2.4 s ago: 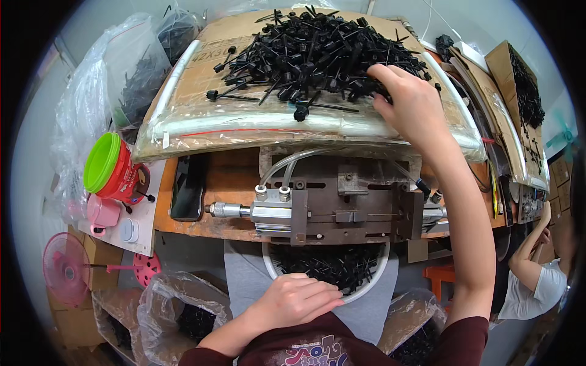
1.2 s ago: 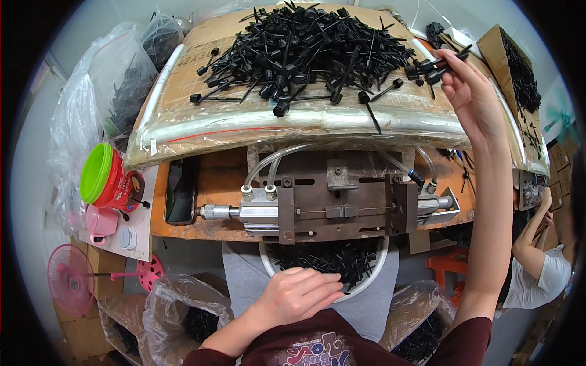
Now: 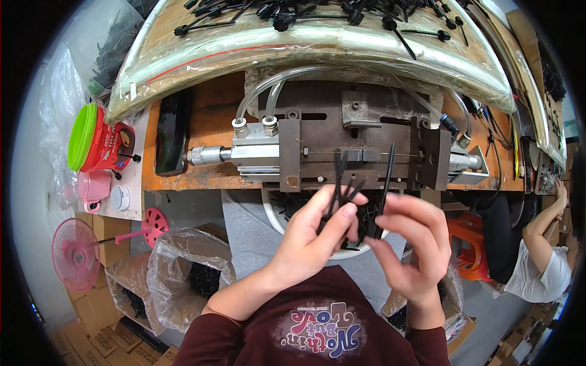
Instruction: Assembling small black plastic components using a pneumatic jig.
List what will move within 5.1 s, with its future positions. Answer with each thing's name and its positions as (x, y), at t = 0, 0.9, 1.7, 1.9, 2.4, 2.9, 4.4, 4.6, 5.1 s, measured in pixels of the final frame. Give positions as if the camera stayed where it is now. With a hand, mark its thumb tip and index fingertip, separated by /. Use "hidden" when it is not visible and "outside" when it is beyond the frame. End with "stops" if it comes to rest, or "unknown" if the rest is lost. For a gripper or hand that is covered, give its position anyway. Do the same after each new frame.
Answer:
bunch of black plastic parts: (340, 197) (327, 212) (326, 202) (322, 204) (316, 209) (312, 210) (319, 214) (316, 214) (319, 217)
black plastic stem with cap: (385, 194) (361, 152) (360, 251) (362, 254) (360, 267) (359, 263) (357, 254) (377, 211) (360, 149)
left hand: (345, 205)/(357, 198) (312, 205)/(342, 221) (354, 207)/(365, 209) (357, 215)/(365, 219) (358, 219)/(360, 228) (348, 221)/(360, 219) (357, 224)/(364, 227) (345, 215)/(359, 214) (317, 207)/(351, 202)
right hand: (373, 236)/(382, 218) (369, 208)/(366, 190) (350, 290)/(361, 275) (351, 293)/(361, 278) (352, 303)/(360, 290) (351, 302)/(360, 290) (351, 286)/(360, 274) (369, 249)/(381, 236) (371, 203)/(366, 193)

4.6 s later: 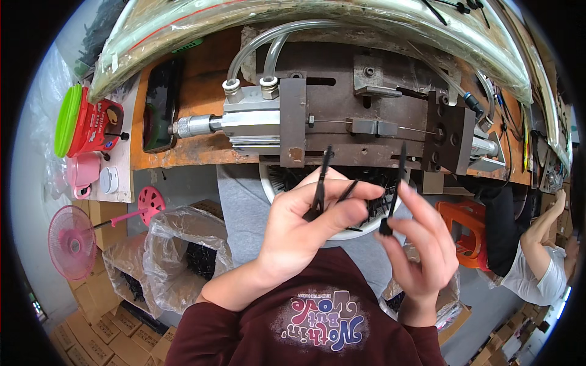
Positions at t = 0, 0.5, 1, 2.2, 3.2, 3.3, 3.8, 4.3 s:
bunch of black plastic parts: (322, 194) (327, 198) (326, 203) (317, 176) hidden hidden hidden hidden
black plastic stem with cap: (395, 194) (376, 121) (375, 141) hidden hidden hidden hidden hidden
black plastic stem with cap: hidden hidden hidden hidden (346, 160) (344, 173) (377, 122) (377, 119)
black plastic stem with cap: (433, 11) (433, 11) (433, 11) (433, 11) (433, 11) (433, 11) (452, 5) (464, 126)
left hand: (359, 198)/(371, 196) (326, 187)/(363, 182) (306, 168)/(365, 171) (329, 188)/(351, 185) (333, 232)/(332, 159) (331, 241)/(325, 182) (366, 189)/(373, 171) (370, 190)/(375, 167)
right hand: (380, 235)/(395, 222) (384, 184)/(380, 171) (364, 226)/(385, 200) (387, 201)/(393, 186) (375, 187)/(379, 164) (394, 158)/(409, 128) (477, 34)/(479, 23) (518, 108)/(505, 107)

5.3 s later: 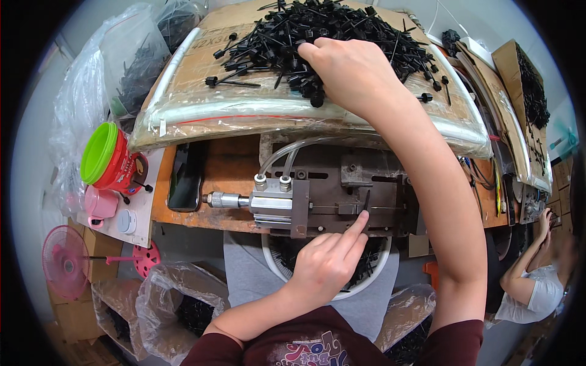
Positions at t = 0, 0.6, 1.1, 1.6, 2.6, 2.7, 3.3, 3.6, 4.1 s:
bunch of black plastic parts: (309, 55) (438, 64) (464, 139) (395, 254) (387, 248) (385, 253) (407, 228) (420, 224) hidden
black plastic stem with cap: hidden hidden hidden (373, 224) (356, 217) (356, 217) hidden hidden hidden
left hand: (355, 252)/(358, 241) (351, 253)/(353, 238) (354, 252)/(354, 235) (367, 280)/(376, 257) (369, 283)/(373, 263) (371, 287)/(375, 266) (349, 259)/(355, 243) (350, 250)/(355, 236) (350, 257)/(353, 242)
right hand: (322, 67)/(319, 67) (419, 79)/(414, 74) (463, 139)/(451, 127) (371, 267)/(372, 251) (393, 265)/(393, 248) (389, 266)/(389, 249) (402, 255)/(410, 243) (411, 261)/(419, 247) (401, 259)/(403, 250)

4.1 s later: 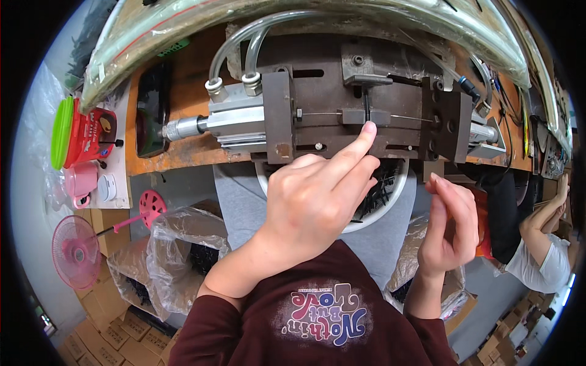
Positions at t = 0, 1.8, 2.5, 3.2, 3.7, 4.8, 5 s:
bunch of black plastic parts: hidden outside outside outside (461, 130) (463, 229) (433, 221)
black plastic stem with cap: hidden hidden hidden hidden hidden (369, 110) (369, 131)
left hand: (363, 188)/(367, 167) (363, 177)/(366, 157) (364, 185)/(368, 166) (364, 251)/(372, 234) (393, 221)/(407, 180) (366, 179)/(368, 157) (395, 254)/(414, 204)
right hand: (430, 193)/(435, 182) (380, 222)/(387, 216) outside outside (462, 128)/(437, 111) (445, 195)/(464, 194) (431, 197)/(447, 187)

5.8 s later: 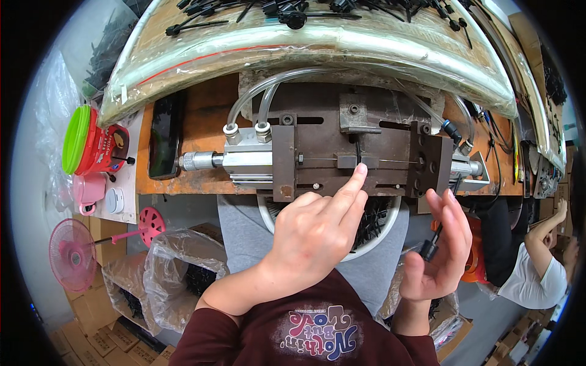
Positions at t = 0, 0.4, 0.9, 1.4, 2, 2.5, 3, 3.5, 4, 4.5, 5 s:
black plastic stem with cap: (359, 154) (358, 156) (342, 205) (299, 183) hidden hidden hidden hidden hidden hidden hidden
black plastic stem with cap: hidden (400, 200) (359, 152) (362, 150) hidden hidden hidden hidden hidden hidden hidden
bunch of black plastic parts: hidden hidden hidden hidden hidden hidden (299, 0) (349, 11) (386, 27) (425, 28) (481, 40)
left hand: (351, 214)/(356, 197) (354, 215)/(359, 199) (327, 251)/(329, 236) (290, 241)/(285, 225) unknown
right hand: (397, 250)/(443, 209) (380, 233)/(392, 224) (362, 211)/(361, 198) (361, 208)/(363, 195) (324, 270)/(325, 258) (343, 243)/(348, 230) (288, 13)/outside (344, 18)/(351, 8) (391, 31)/(383, 15) (430, 33)/(415, 15) (492, 32)/(466, 21)

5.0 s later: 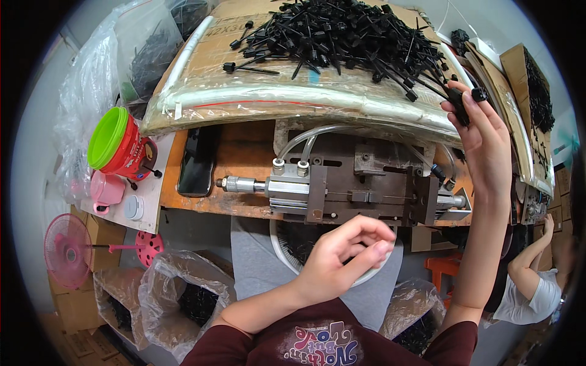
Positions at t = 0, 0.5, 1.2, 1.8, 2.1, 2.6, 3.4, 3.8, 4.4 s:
bunch of black plastic parts: (461, 101) (362, 219) (332, 232) (329, 228) (343, 238) (323, 239) (334, 237) hidden hidden
black plastic stem with cap: hidden hidden hidden hidden hidden hidden hidden (312, 241) (343, 224)
left hand: (381, 250)/(389, 235) (354, 205)/(386, 204) (334, 234)/(339, 248) (327, 224)/(335, 251) (330, 233)/(356, 257) (339, 239)/(337, 262) (344, 236)/(378, 240) (336, 245)/(351, 241) (331, 266)/(334, 236)
right hand: (469, 95)/(452, 86) (366, 251)/(364, 224) (358, 243)/(359, 226) (362, 237)/(365, 219) (347, 277)/(349, 258) (365, 242)/(368, 231) (351, 289)/(343, 268) (364, 242)/(366, 229) (369, 206)/(381, 193)

